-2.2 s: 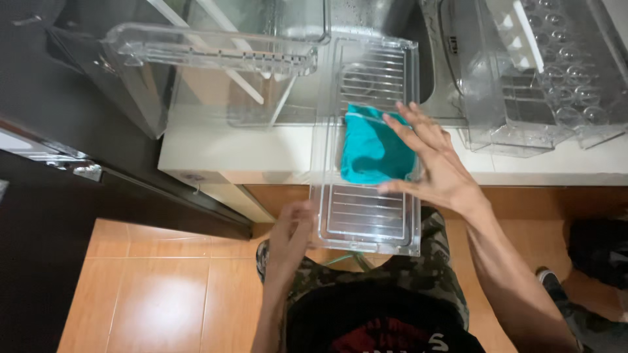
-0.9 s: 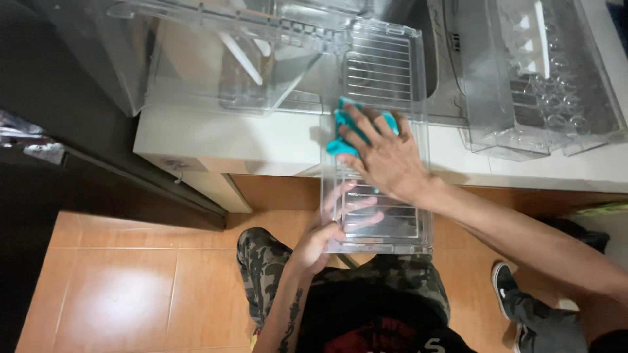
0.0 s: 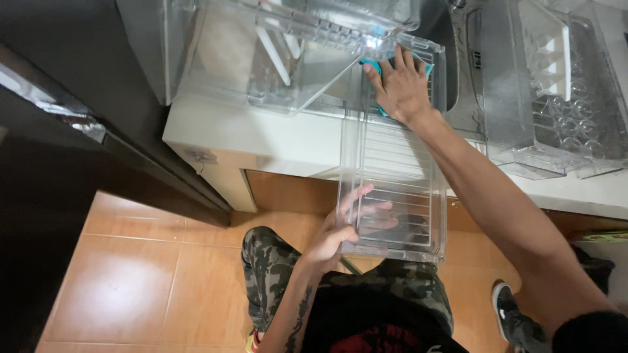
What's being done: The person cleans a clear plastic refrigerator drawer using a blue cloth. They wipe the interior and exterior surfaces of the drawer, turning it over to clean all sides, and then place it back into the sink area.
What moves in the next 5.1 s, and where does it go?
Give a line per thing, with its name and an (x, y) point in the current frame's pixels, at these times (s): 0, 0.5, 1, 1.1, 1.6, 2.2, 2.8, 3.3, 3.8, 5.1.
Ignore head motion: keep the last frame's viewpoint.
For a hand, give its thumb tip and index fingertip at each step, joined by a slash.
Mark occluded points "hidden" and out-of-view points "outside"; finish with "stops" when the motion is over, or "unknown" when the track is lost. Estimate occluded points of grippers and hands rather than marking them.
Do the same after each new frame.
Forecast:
clear ribbed plastic refrigerator drawer tray: (394, 147) (402, 145) (418, 142) (411, 144) (416, 126) (412, 114) (403, 122) (406, 119) (406, 123) (405, 126)
turquoise blue cloth: (392, 80) (398, 55) (400, 118) (400, 137) (417, 159) (445, 133) (425, 78) (421, 49) (427, 95) (417, 213)
left hand: (359, 246)/(375, 194) (359, 213)/(357, 191) (367, 203)/(367, 192) (355, 201)/(362, 192) (369, 184)/(363, 171) (376, 178)/(374, 180) (368, 189)/(366, 180) (371, 186)/(370, 183) (369, 185)/(365, 182) (355, 181)/(355, 181)
right hand: (369, 73)/(380, 80) (362, 74)/(372, 45) (367, 140)/(369, 104) (369, 165)/(369, 128) (391, 190)/(387, 153) (414, 147)/(430, 113) (409, 81)/(424, 62) (408, 47)/(422, 31) (422, 89)/(432, 67) (399, 217)/(388, 214)

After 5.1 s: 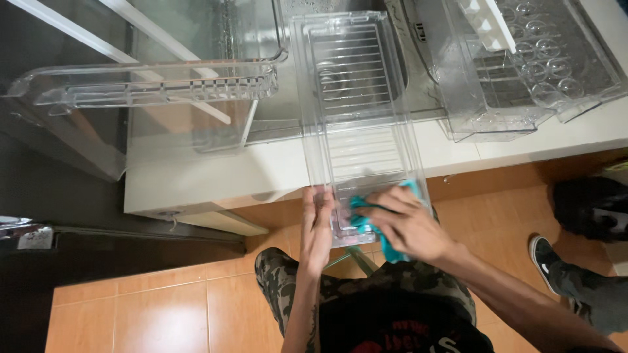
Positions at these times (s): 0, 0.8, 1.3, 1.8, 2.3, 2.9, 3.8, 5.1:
turquoise blue cloth: (388, 218) (405, 212) (357, 220) (347, 173) (339, 128) (335, 84) (349, 45) (413, 179)
left hand: (324, 198)/(328, 195) (315, 196)/(330, 191) (313, 194)/(307, 192) (306, 200)/(332, 195) (309, 206)/(331, 201) (341, 212)/(331, 199) (340, 209)/(330, 196) (353, 214)/(341, 203)
right hand: (370, 228)/(361, 225) (399, 217)/(395, 211) (337, 233)/(343, 234) (332, 164)/(332, 158) (330, 109)/(325, 106) (329, 51)/(316, 42) (338, 25)/(348, 21) (411, 157)/(414, 153)

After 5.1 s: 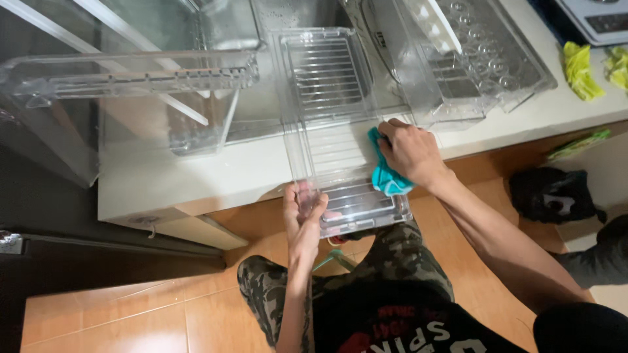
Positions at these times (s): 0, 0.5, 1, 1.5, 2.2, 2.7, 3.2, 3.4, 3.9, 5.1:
clear ribbed plastic refrigerator drawer tray: (338, 129) (336, 124) (338, 125) (340, 126) (344, 138) (340, 137) (351, 143) (340, 148) (348, 156) (367, 131)
turquoise blue cloth: (388, 169) (415, 227) (429, 252) (382, 252) (370, 188) (345, 131) (336, 104) (340, 200) (354, 246) (327, 2)
left hand: (337, 201)/(325, 193) (329, 197)/(321, 193) (298, 195)/(314, 196) (305, 194)/(319, 194) (306, 202)/(294, 191) (311, 212)/(298, 199) (324, 216)/(310, 195) (330, 232)/(304, 208) (379, 258)/(376, 269) (378, 273)/(362, 222)
right hand: (384, 148)/(386, 145) (402, 205)/(404, 202) (408, 233)/(405, 224) (359, 232)/(359, 231) (358, 172)/(350, 168) (338, 157)/(321, 124) (337, 118)/(317, 105) (360, 243)/(335, 207) (375, 252)/(337, 251) (338, 22)/outside

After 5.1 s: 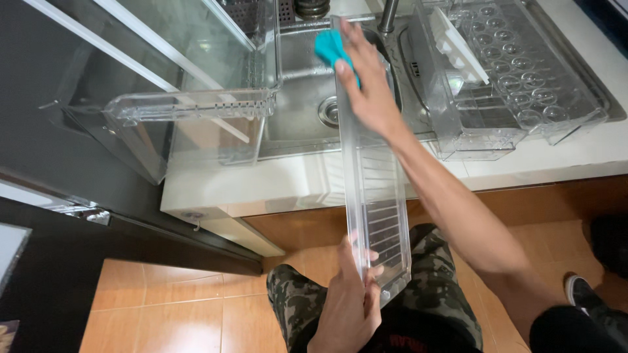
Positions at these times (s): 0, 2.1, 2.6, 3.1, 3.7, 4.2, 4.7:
clear ribbed plastic refrigerator drawer tray: (371, 157) (342, 72) (325, 90) (338, 105) (366, 97) (316, 104) (327, 105)
turquoise blue cloth: (336, 53) hidden outside (195, 77) outside outside outside
left hand: (369, 287)/(360, 239) (355, 168)/(343, 141) (302, 162)/(226, 162) (304, 181)/(269, 193) (305, 197)/(300, 174) (276, 200)/(276, 202) (283, 203)/(289, 164)

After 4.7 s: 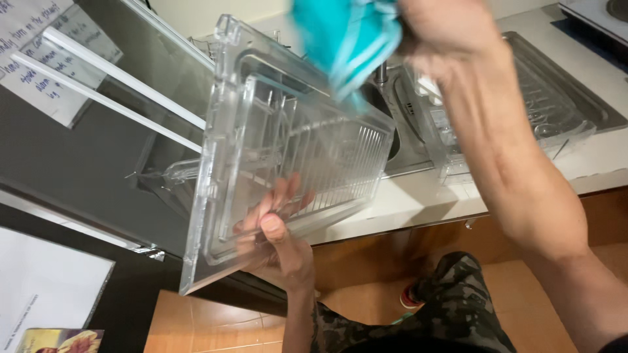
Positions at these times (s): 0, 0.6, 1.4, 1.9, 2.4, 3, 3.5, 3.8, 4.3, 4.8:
clear ribbed plastic refrigerator drawer tray: (299, 155) (285, 180) (280, 181) (269, 180) (267, 181) (277, 185) (284, 187) (281, 193) (281, 201) (349, 241)
turquoise blue cloth: (345, 39) (245, 88) (302, 117) (327, 129) (355, 136) (375, 143) (391, 134) (386, 130) (385, 128) (423, 111)
left hand: (271, 225)/(280, 199) (263, 251)/(252, 236) (245, 257)/(237, 240) (224, 270)/(223, 242) (217, 274)/(215, 243) (212, 277)/(218, 256) (218, 289)/(218, 263) (232, 295)/(232, 272) (223, 308)/(226, 285) (273, 303)/(274, 292)
right hand: outside (287, 86)/(239, 43) unknown

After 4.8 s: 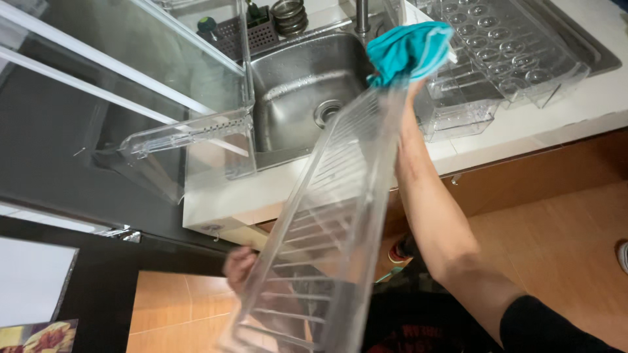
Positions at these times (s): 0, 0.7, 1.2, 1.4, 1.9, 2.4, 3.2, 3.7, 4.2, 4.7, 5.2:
clear ribbed plastic refrigerator drawer tray: (334, 201) (332, 197) (334, 200) (339, 197) (344, 197) (355, 193) (335, 192) (338, 191) (337, 195) (340, 197) (363, 195)
turquoise blue cloth: (408, 54) (371, 65) (360, 62) (337, 112) (325, 155) (311, 151) (374, 266) (379, 244) (346, 154) (316, 124) (302, 128)
left hand: (260, 269)/(260, 259) (310, 304)/(289, 264) (330, 298)/(307, 257) (339, 290)/(316, 256) (352, 289)/(314, 269) (365, 292)/(346, 286) (342, 284)/(306, 261) (343, 282)/(312, 264) (342, 285)/(311, 268) (349, 292)/(325, 283) (368, 291)/(354, 282)
right hand: (446, 45)/(412, 45) (377, 41)/(356, 49) (358, 41)/(357, 62) (346, 112)/(342, 116) (312, 174)/(309, 148) (299, 169)/(298, 143) (383, 282)/(360, 268) (379, 259)/(372, 227) (344, 164)/(351, 135) (307, 133)/(305, 110) (294, 131)/(289, 125)

